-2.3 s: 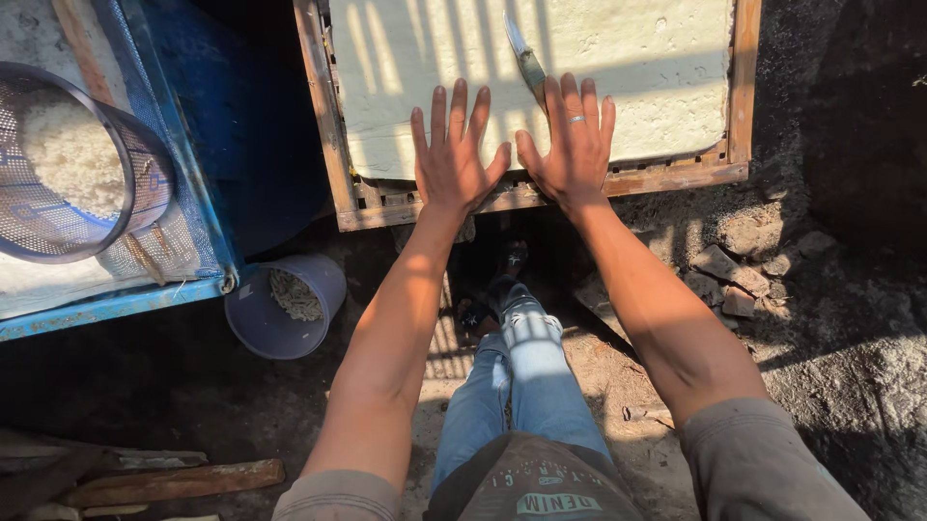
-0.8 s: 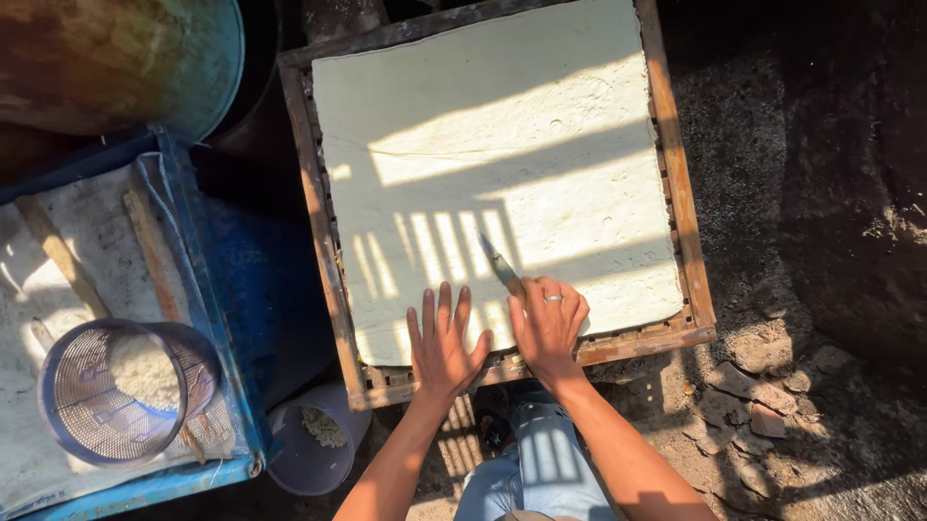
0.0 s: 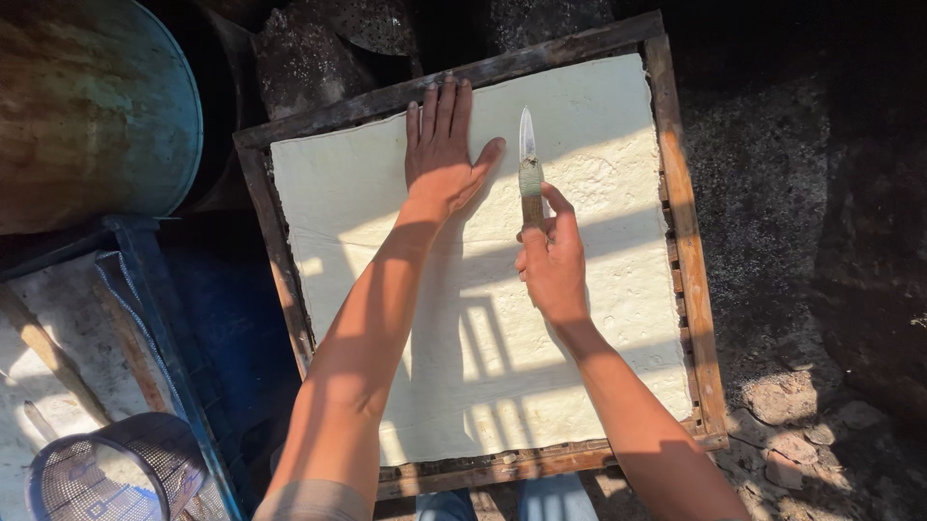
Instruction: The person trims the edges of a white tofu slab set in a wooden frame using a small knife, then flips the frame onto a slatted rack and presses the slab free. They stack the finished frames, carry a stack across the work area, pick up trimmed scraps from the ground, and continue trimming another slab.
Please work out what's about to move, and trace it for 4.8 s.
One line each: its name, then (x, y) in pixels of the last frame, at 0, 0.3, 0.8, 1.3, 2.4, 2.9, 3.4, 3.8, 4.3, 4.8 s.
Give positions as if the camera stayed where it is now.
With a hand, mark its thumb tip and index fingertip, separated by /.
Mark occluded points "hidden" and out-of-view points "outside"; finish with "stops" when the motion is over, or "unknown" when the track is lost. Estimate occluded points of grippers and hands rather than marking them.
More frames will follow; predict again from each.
small knife with wooden handle: (530, 181) (445, 195) (325, 158) (340, 191) (398, 431) (403, 321) (313, 147) (321, 267) (364, 367) (388, 435)
crumpled tofu trimming: hidden hidden hidden hidden hidden hidden (374, 395) (379, 394) (364, 400) (390, 453)
left hand: (501, 143)/(461, 80) (385, 150)/(333, 110) (302, 151)/(295, 143) (312, 171)/(306, 160) (366, 420)/(361, 411) (388, 427)/(366, 412) (385, 400)/(373, 385) (389, 387)/(372, 367) (358, 411)/(367, 387) (369, 431)/(381, 445)
right hand: (527, 227)/(541, 187) (455, 230)/(459, 186) (341, 178)/(331, 145) (356, 208)/(345, 180) (426, 441)/(411, 416) (417, 340)/(418, 324) (316, 146)/(305, 135) (343, 262)/(339, 251) (369, 398)/(366, 383) (378, 448)/(361, 431)

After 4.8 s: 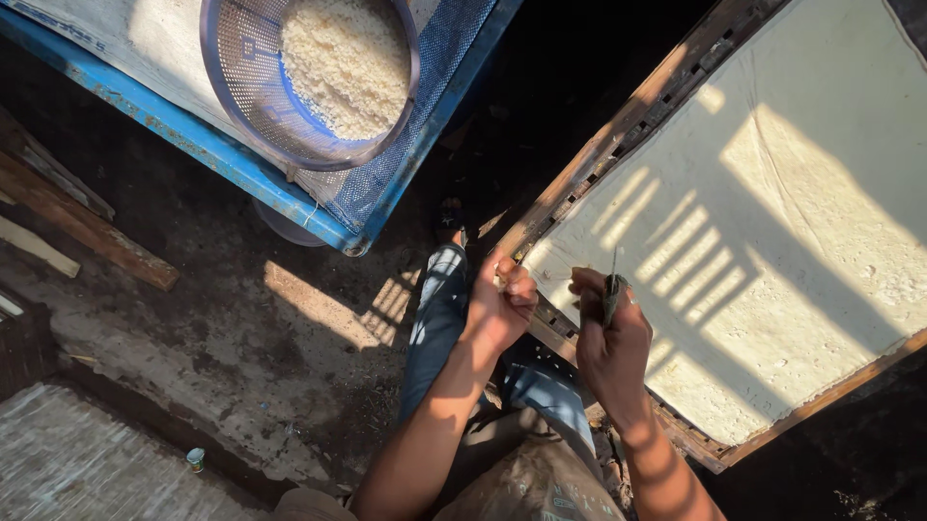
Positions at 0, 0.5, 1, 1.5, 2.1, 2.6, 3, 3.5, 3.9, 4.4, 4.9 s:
small knife with wooden handle: (611, 297) (546, 292) (446, 321) (495, 246) (718, 296) (897, 267) (908, 224) (887, 244) (807, 297) (717, 360) (644, 417)
crumpled tofu trimming: (503, 281) (466, 291) (363, 315) hidden hidden hidden hidden hidden hidden hidden hidden
left hand: (498, 247)/(502, 268) (459, 274)/(473, 274) (356, 278)/(355, 302) (433, 285)/(420, 255) (611, 262)/(621, 244) (642, 254)/(664, 200) (618, 247)/(632, 195) (623, 248)/(633, 196) (662, 259)/(681, 205) (880, 286)/outside (759, 369)/(780, 357)
right hand: (586, 295)/(579, 267) (554, 300)/(553, 277) (447, 326)/(439, 299) (496, 271)/(507, 238) (711, 321)/(722, 308) (901, 268)/(890, 251) (922, 225)/(909, 209) (894, 245)/(883, 228) (815, 298)/(810, 282) (715, 363)/(713, 346) (640, 420)/(642, 403)

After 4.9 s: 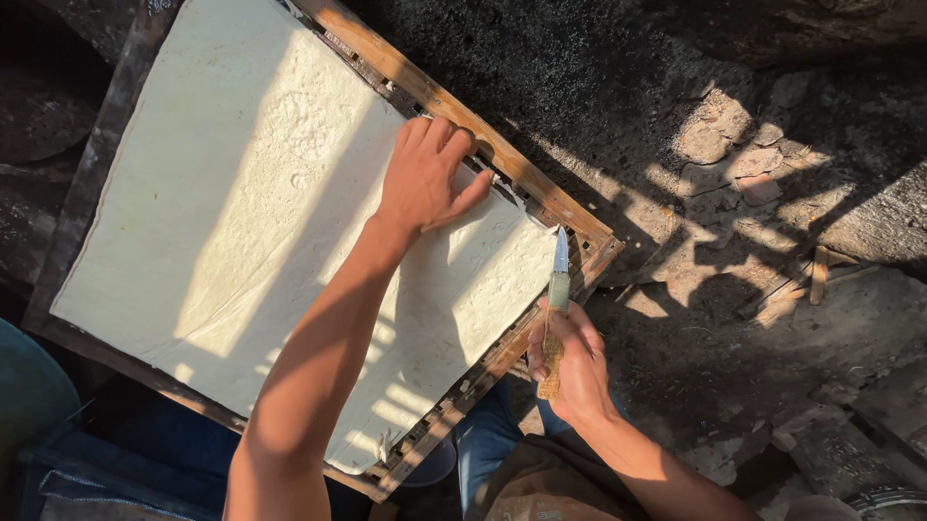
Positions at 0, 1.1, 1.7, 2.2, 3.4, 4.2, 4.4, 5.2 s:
small knife with wooden handle: (558, 304) (447, 180) (501, 171) (550, 267) (537, 304) (445, 402) (421, 436) (427, 306)
bunch of thin tofu strips: hidden hidden hidden hidden (328, 381) (328, 381) (328, 381) (365, 343)
left hand: (486, 177)/(467, 153) (319, 315)/(316, 297) (448, 367)/(430, 351) (410, 424)/(395, 411) (510, 287)/(509, 278) (417, 396)/(410, 393) (392, 426)/(383, 427) (387, 362)/(357, 345)
right hand: (555, 318)/(542, 302) (472, 198)/(439, 168) (519, 167)/(494, 154) (546, 299)/(547, 258) (551, 328)/(548, 305) (460, 423)/(449, 404) (440, 450)/(427, 429) (443, 327)/(427, 305)

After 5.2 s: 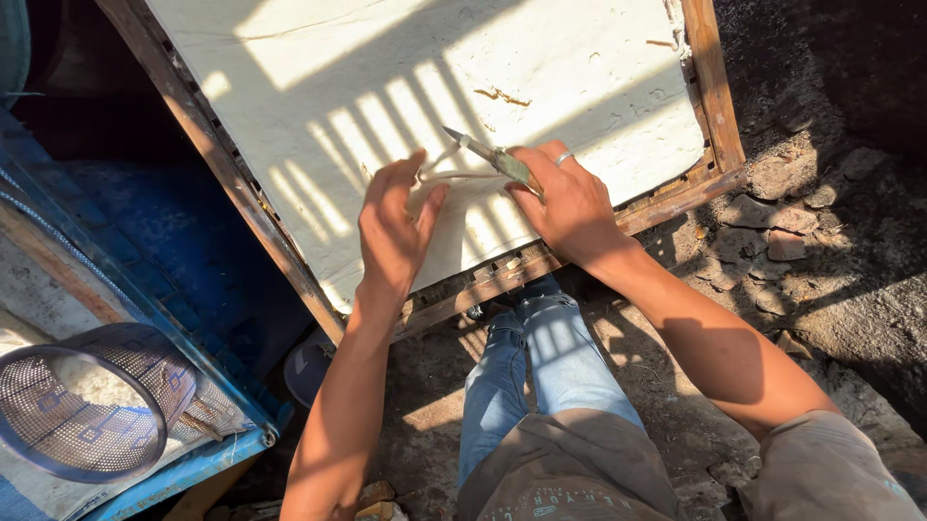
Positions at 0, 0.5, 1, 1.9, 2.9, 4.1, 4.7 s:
small knife with wooden handle: (510, 166) (608, 131) (617, 124) stops
small purple plastic bucket: (311, 369) (311, 369) (311, 369) (311, 369) (311, 369) (305, 412) (312, 404)
bunch of thin tofu strips: (439, 164) (469, 124) (425, 127) (387, 185) (401, 191) hidden hidden
left hand: (445, 200)/(425, 165) (475, 151)/(453, 86) (416, 142)/(422, 115) (379, 174)/(355, 143) (387, 218)/(377, 161) (294, 432)/(291, 425) (394, 403)/(397, 392)
right hand: (519, 192)/(517, 159) (598, 145)/(616, 97) (624, 74)/(620, 54) (665, 34)/(668, 24) (430, 199)/(405, 161) (471, 110)/(498, 96) (472, 185)/(459, 183)

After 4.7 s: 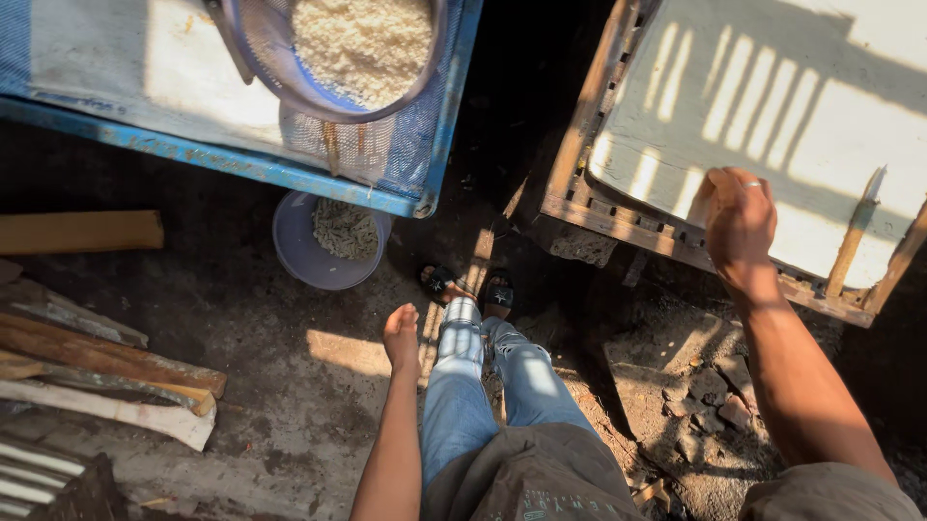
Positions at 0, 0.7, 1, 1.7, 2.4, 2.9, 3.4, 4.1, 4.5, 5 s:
slatted metal rack: hidden hidden hidden outside outside outside outside (24, 297) outside outside
thin wooden stick: hidden (164, 142) (164, 142) outside outside outside outside outside hidden hidden
left hand: (409, 298)/(410, 292) (314, 245)/(302, 241) (277, 223)/(276, 202) (89, 133)/(104, 132) outside outside outside (29, 316)/outside (181, 456)/(124, 434) (81, 516)/outside
right hand: (721, 182)/(714, 173) (347, 275)/(332, 266) (305, 252)/(317, 260) outside outside outside (174, 135)/(173, 103) (218, 326)/(228, 321) (230, 430)/(235, 424) outside

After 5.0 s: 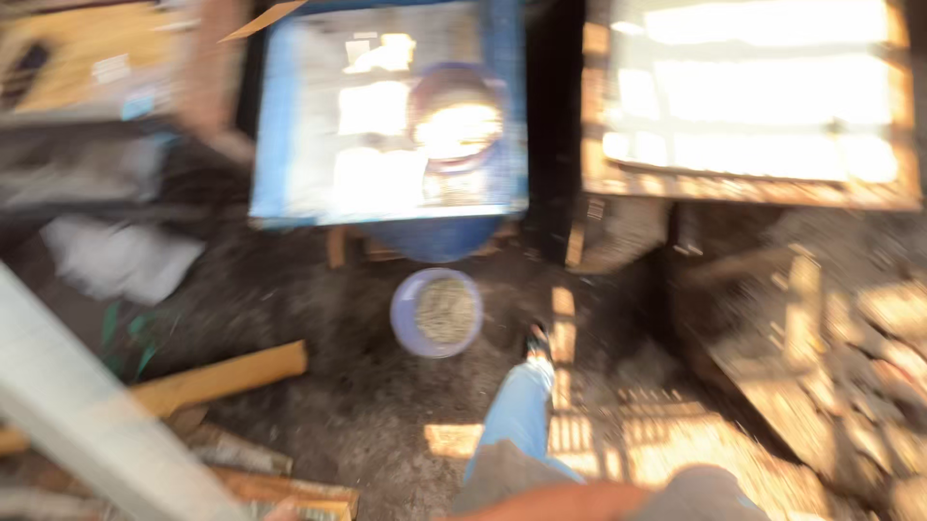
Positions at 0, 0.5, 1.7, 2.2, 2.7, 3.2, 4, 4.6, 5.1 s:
small knife with wooden handle: hidden (828, 147) outside (893, 167) (900, 171) (901, 174) (900, 145) (716, 83) outside
slatted metal rack: (101, 420) hidden outside (735, 68) (738, 71) (736, 84) (744, 83) (734, 52) (733, 44)
left hand: (330, 451)/(255, 454) (388, 190)/(355, 168) (627, 95)/(609, 83) (613, 152)/(584, 126) (623, 159)/(592, 138) (627, 163)/(597, 138) (622, 188)/(595, 160) (612, 121)/(585, 90) (622, 119)/(603, 86)
right hand: outside (766, 141)/(786, 131) outside (864, 162)/(864, 159) (874, 168)/(869, 175) (881, 177)/(881, 173) (878, 157)/(902, 146) (717, 78)/(699, 97) outside

